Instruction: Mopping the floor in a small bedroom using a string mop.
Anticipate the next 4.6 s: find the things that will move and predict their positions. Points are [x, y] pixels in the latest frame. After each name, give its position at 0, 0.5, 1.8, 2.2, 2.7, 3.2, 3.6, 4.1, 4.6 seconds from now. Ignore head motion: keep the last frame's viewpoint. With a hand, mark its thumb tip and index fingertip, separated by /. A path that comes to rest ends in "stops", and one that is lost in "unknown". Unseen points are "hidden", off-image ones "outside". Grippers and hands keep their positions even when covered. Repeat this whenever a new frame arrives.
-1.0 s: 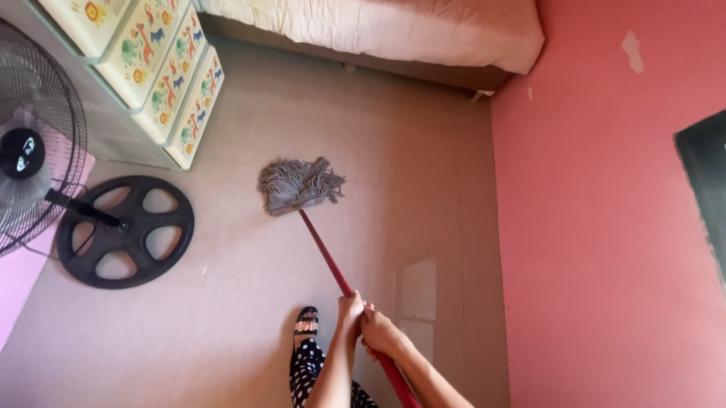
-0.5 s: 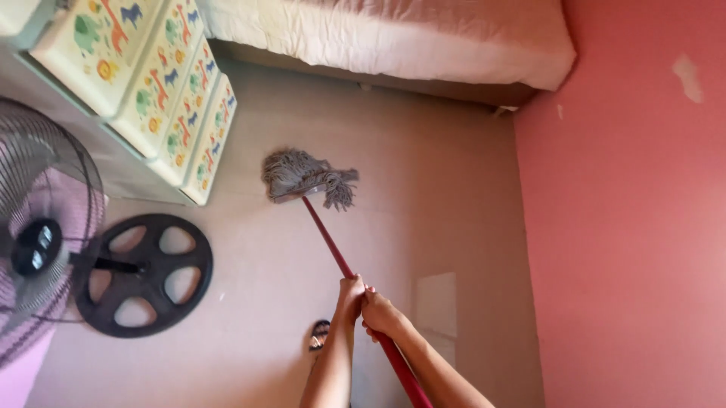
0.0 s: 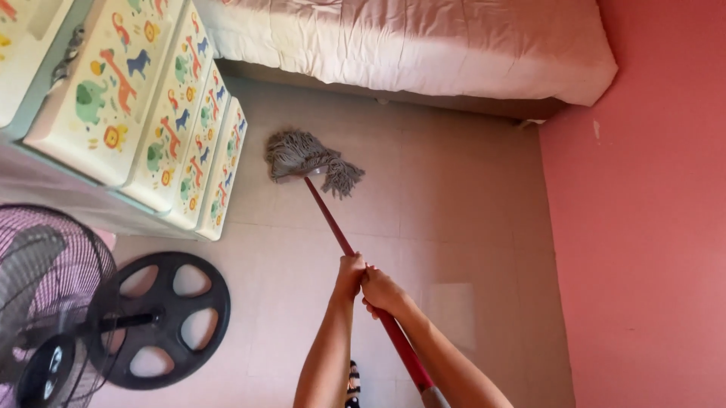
string mop with red handle: [314, 190] [324, 177] [373, 347] [329, 219] [312, 136] [328, 174] [358, 283] [407, 407] outside
left hand: [359, 253]/[359, 264] [354, 268]/[349, 231] outside [373, 291]/[372, 297] [350, 215]/[348, 213] [363, 269]/[362, 255] [403, 390]/[399, 374] outside outside
right hand: [365, 272]/[363, 289] [368, 269]/[372, 261] outside [376, 319]/[374, 307] [342, 214]/[343, 216] [361, 282]/[365, 266] outside outside outside

